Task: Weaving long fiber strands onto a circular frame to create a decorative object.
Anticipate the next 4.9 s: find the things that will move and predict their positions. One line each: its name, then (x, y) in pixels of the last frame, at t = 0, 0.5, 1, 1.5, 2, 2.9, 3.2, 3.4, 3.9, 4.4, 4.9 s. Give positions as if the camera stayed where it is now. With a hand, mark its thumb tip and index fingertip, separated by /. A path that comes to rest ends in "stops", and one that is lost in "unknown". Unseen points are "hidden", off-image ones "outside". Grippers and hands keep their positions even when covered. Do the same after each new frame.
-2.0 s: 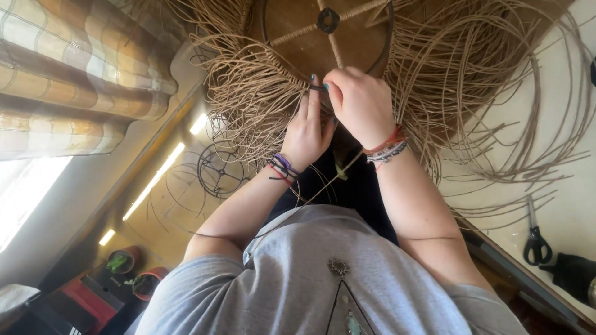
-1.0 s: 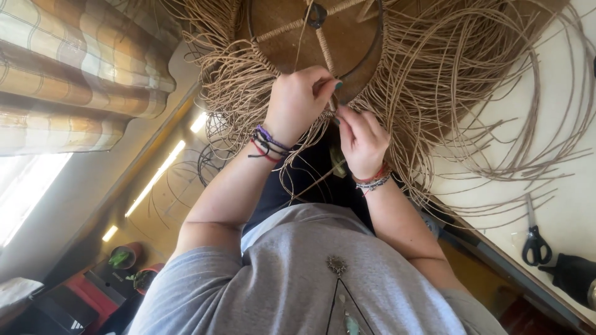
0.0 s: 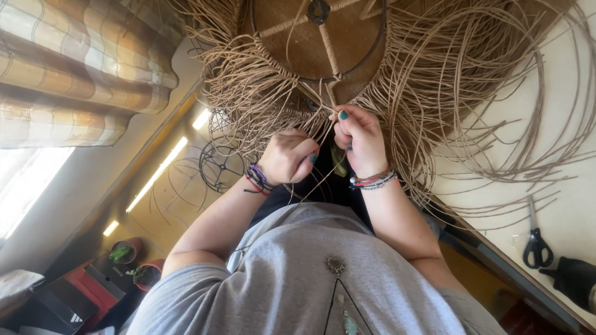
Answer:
long tan fiber strand: (326, 130) (323, 131) (318, 136) (317, 128) (320, 110) (293, 151) (294, 159) (294, 159) hidden hidden hidden
long tan fiber strand: hidden hidden hidden hidden hidden hidden hidden hidden hidden (436, 149) (388, 170)
left hand: (312, 157)/(316, 154) (305, 128)/(300, 126) (287, 158)/(283, 163) (291, 109)/(314, 128) outside/(259, 32) (265, 129)/(282, 145) (228, 113)/(257, 108) (240, 127)/(261, 124) (415, 101)/(411, 86) (416, 155)/(429, 154) (396, 182)/(383, 192)
right hand: (341, 115)/(333, 112) (336, 120)/(328, 118) (338, 114)/(328, 113) (329, 122)/(318, 117) (326, 128)/(327, 123) (314, 95)/(307, 79) (304, 69)/(306, 67) (317, 106)/(307, 87) (437, 124)/(438, 120) (509, 112)/(485, 83) (426, 177)/(401, 145)

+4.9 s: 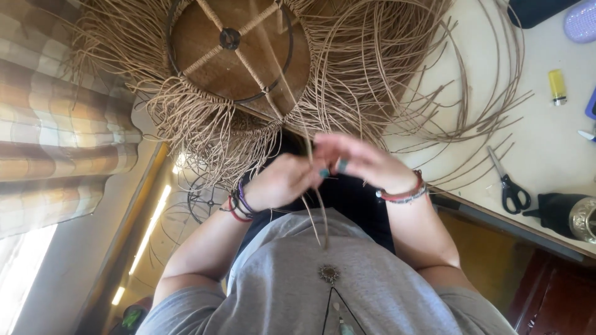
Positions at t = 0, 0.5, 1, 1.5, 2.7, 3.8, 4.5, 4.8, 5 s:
long tan fiber strand: (311, 163) (315, 191) (329, 128) (332, 148) (299, 157) (281, 151) (278, 163) (301, 183) (320, 187)
left hand: (321, 172)/(316, 184) (301, 167)/(288, 182) (321, 126)/(308, 106) (316, 145)/(327, 132) (284, 160)/(280, 155) (253, 126)/(274, 112) (178, 90)/(194, 86) (255, 146)/(245, 106) (325, 200)/(319, 174)
right hand: (338, 159)/(314, 137) (347, 119)/(337, 120) (353, 118)/(340, 126) (326, 153)/(321, 141) (313, 157)/(300, 162) (301, 174)/(288, 182) (319, 179)/(309, 184) (326, 190)/(323, 199) (325, 190)/(332, 195)

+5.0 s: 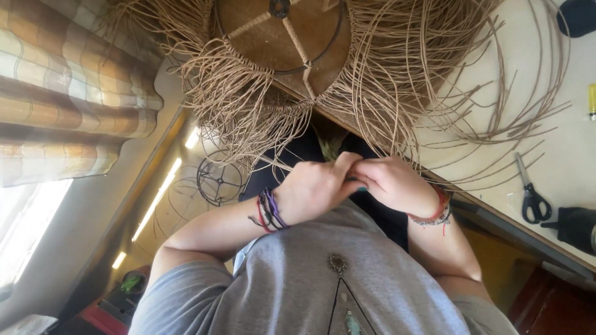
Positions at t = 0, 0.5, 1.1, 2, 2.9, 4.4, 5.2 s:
long tan fiber strand: (352, 173) (336, 147) (309, 146) (286, 63) (303, 81) (290, 90) (277, 92)
left hand: (357, 187)/(354, 160) (282, 140)/(286, 141) (250, 154)/(263, 161) (295, 99)/(268, 58) (296, 62)/(297, 61) (282, 112)/(284, 85) outside/(206, 18)
right hand: (356, 177)/(361, 183) (391, 153)/(374, 152) (364, 135)/(352, 138) (293, 53)/(298, 64) (308, 82)/(309, 69) (298, 99)/(289, 98) (289, 109)/(295, 110)

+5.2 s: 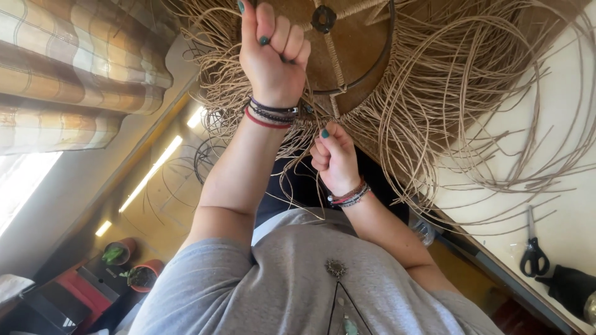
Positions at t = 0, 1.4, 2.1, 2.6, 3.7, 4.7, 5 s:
long tan fiber strand: (319, 123) (296, 165) hidden hidden hidden hidden hidden
long tan fiber strand: hidden hidden (394, 125) (399, 132) (434, 153) (426, 143) (423, 148)
left hand: (243, 7)/(264, 42) (282, 162)/(280, 160) (371, 169)/(372, 168) (392, 121)/(411, 105) (422, 174)/(414, 173) (459, 100)/(470, 104) (454, 122)/(456, 135)
right hand: (323, 136)/(329, 138) (323, 160)/(314, 151) (386, 134)/(400, 130) (413, 171)/(410, 155) (457, 147)/(431, 138) (415, 216)/(419, 201) (431, 205)/(433, 182)

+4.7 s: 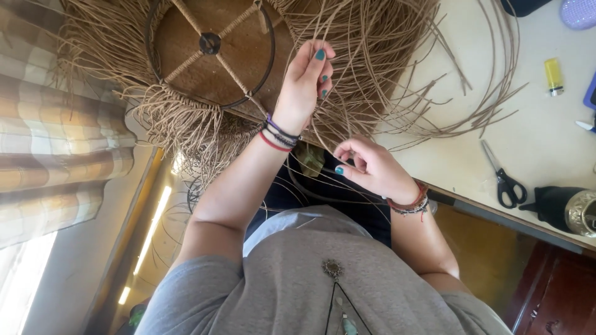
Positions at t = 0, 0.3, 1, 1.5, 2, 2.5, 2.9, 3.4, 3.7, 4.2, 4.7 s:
long tan fiber strand: (317, 102) (304, 106) (347, 142) (333, 136) (312, 142) (313, 141) (279, 134) (275, 143) (274, 151) (284, 154) (270, 151)
left hand: (323, 54)/(332, 54) (314, 74)/(325, 84) (330, 158)/(336, 155) (299, 101)/(314, 116) (301, 119)/(322, 110) (290, 115)/(309, 121) (136, 89)/(138, 82) (104, 88)/(102, 84) (102, 85)/(100, 78) (74, 104)/(72, 97) (244, 139)/(237, 108)
right hand: (342, 171)/(337, 156) (345, 155)/(338, 134) (385, 114)/(370, 121) (367, 160)/(360, 161) (330, 163)/(323, 165) (337, 161)/(330, 163) (367, 163)/(356, 161) (378, 168)/(364, 165) (368, 188)/(365, 196) (369, 179)/(368, 184) (266, 100)/(250, 101)

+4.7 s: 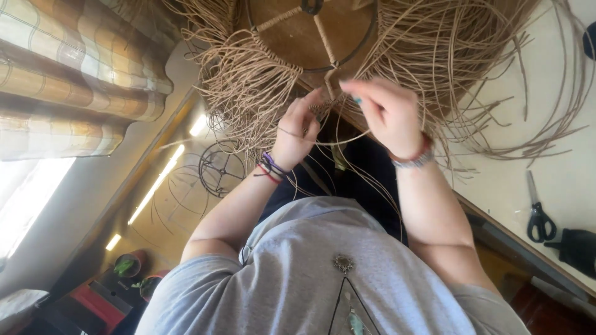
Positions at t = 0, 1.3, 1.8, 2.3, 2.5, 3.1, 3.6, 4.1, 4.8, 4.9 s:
long tan fiber strand: (340, 142) (334, 103) (336, 105) (328, 120) (328, 116) (332, 111) (329, 112) (319, 129) (305, 100) (305, 96)
left hand: (310, 122)/(317, 89) (336, 100)/(336, 102) (331, 93)/(335, 86) (323, 136)/(324, 125) (322, 127)/(327, 115) (331, 125)/(323, 128) (328, 110)/(331, 105) (312, 155)/(308, 132) outside/(223, 23) outside/(224, 10)
right hand: (360, 91)/(343, 87) (340, 127)/(327, 122) (340, 109)/(335, 107) (343, 106)/(334, 112) (343, 100)/(334, 105) (343, 102)/(335, 107) (332, 114)/(327, 116) (327, 110)/(320, 112) (314, 114)/(320, 116) (314, 113)/(320, 115)

